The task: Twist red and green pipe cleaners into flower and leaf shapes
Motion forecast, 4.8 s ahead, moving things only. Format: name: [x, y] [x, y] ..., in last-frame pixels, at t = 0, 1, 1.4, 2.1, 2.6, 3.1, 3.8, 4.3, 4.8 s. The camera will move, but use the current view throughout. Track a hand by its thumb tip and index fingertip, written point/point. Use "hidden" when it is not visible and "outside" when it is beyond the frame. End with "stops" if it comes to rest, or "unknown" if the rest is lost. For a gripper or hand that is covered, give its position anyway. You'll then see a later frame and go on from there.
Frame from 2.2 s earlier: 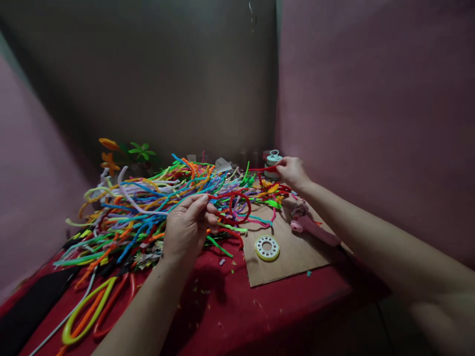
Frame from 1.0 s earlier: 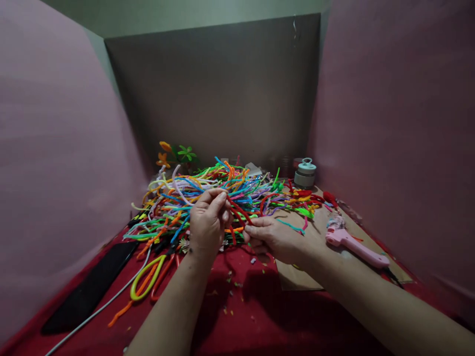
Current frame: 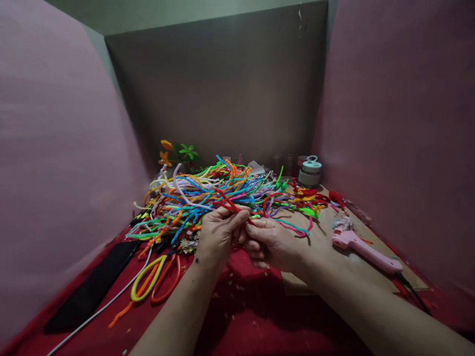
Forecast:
left hand: [249, 212]/[248, 212] [241, 207]/[238, 214] [243, 217]/[242, 220] [245, 216]/[241, 220] [249, 218]/[244, 219] [244, 217]/[239, 223] [236, 211]/[226, 216] [243, 216]/[231, 220] [247, 218]/[233, 221]
right hand: [244, 227]/[243, 242] [240, 237]/[244, 241] [246, 223]/[243, 228] [245, 233]/[244, 231] [245, 237]/[244, 234] [239, 233]/[242, 239] [235, 239]/[239, 250] [240, 234]/[241, 242] [242, 233]/[245, 242]

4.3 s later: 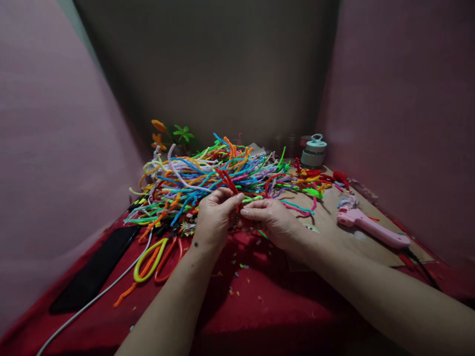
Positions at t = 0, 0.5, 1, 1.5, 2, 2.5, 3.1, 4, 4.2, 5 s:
red pipe cleaners: [234, 190] [235, 190] [255, 182] [255, 185] [242, 191] [247, 191] [251, 206] [236, 214] [237, 225] [239, 207]
left hand: [245, 195]/[232, 199] [249, 196]/[235, 200] [257, 201]/[252, 204] [260, 208]/[253, 202] [249, 198]/[244, 200] [249, 202]/[251, 199] [247, 214]/[243, 217] [230, 214]/[230, 213] [234, 226]/[240, 225] [238, 205]/[232, 212]
right hand: [243, 213]/[243, 221] [244, 213]/[247, 222] [254, 194]/[255, 196] [255, 197]/[255, 199] [248, 207]/[251, 213] [253, 208]/[255, 210] [248, 217]/[253, 219] [249, 219]/[244, 226] [245, 226]/[242, 230] [247, 212]/[241, 215]

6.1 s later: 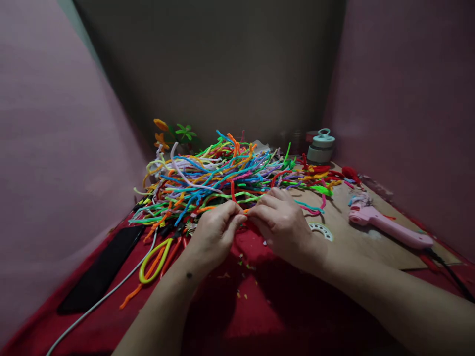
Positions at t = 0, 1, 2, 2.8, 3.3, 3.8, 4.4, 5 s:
red pipe cleaners: [244, 215] [245, 220] [247, 217] [244, 220] [244, 222] [252, 202] [255, 204] [263, 208]
left hand: [244, 216]/[241, 227] [247, 214]/[245, 225] [245, 210]/[245, 214] [246, 208]/[244, 218] [250, 210]/[247, 222] [251, 210]/[246, 211] [253, 223]/[257, 226] [260, 232]/[260, 240]
right hand: [249, 216]/[249, 219] [251, 220]/[252, 229] [241, 230]/[245, 244] [244, 230]/[249, 244] [246, 219]/[245, 239] [250, 210]/[250, 218] [251, 211]/[253, 214] [257, 204]/[264, 208]

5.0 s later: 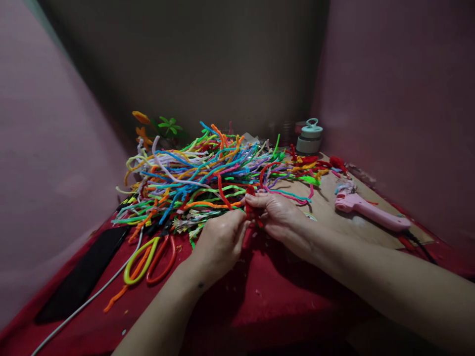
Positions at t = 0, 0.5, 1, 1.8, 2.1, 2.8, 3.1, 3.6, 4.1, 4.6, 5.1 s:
red pipe cleaners: [250, 201] [251, 200] [251, 196] [250, 209] [242, 214] [236, 212] [238, 218] [245, 218] [240, 212] [235, 209] [239, 198]
left hand: [247, 225]/[247, 233] [237, 219]/[243, 206] [249, 228]/[263, 213] [244, 218]/[252, 218] [235, 218]/[246, 217] [231, 225]/[235, 231] [234, 226]/[233, 233] [240, 223]/[242, 224] [238, 222]/[240, 229] [241, 218]/[230, 198] [247, 221]/[247, 202]

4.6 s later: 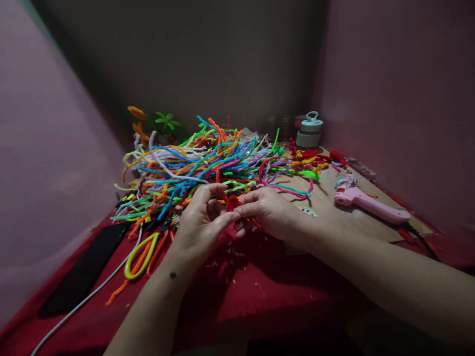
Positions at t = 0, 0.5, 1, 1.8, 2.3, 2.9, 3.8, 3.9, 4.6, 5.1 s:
red pipe cleaners: [233, 204] [237, 193] [242, 195] [240, 197] [242, 202] [229, 189] [228, 190] [228, 190] [229, 190] [232, 192]
left hand: [239, 212]/[228, 192] [245, 215]/[245, 196] [247, 221]/[243, 193] [238, 204]/[238, 206] [241, 208]/[240, 212] [228, 198]/[226, 202] [235, 203]/[232, 205] [236, 203]/[233, 203] [235, 201]/[230, 199] [236, 205]/[233, 206]
right hand: [231, 216]/[234, 219] [239, 200]/[238, 201] [239, 195]/[242, 197] [237, 197]/[241, 203] [242, 189]/[246, 199] [232, 207]/[238, 213] [236, 196]/[237, 195] [236, 198]/[236, 198] [235, 193]/[237, 200] [236, 192]/[234, 195]

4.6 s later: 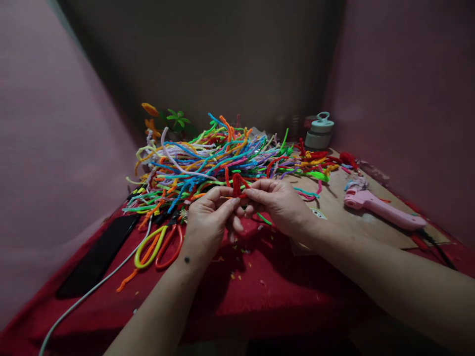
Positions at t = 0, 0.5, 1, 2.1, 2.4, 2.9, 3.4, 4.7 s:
red pipe cleaners: [238, 187] [242, 188] [248, 196] [247, 203] [246, 202] [247, 200] [246, 198] [249, 202]
left hand: [244, 198]/[239, 196] [246, 202]/[242, 203] [243, 203]/[238, 208] [243, 209]/[241, 213] [242, 209]/[241, 213] [244, 208]/[237, 213] [239, 200]/[232, 196] [256, 216]/[251, 221]

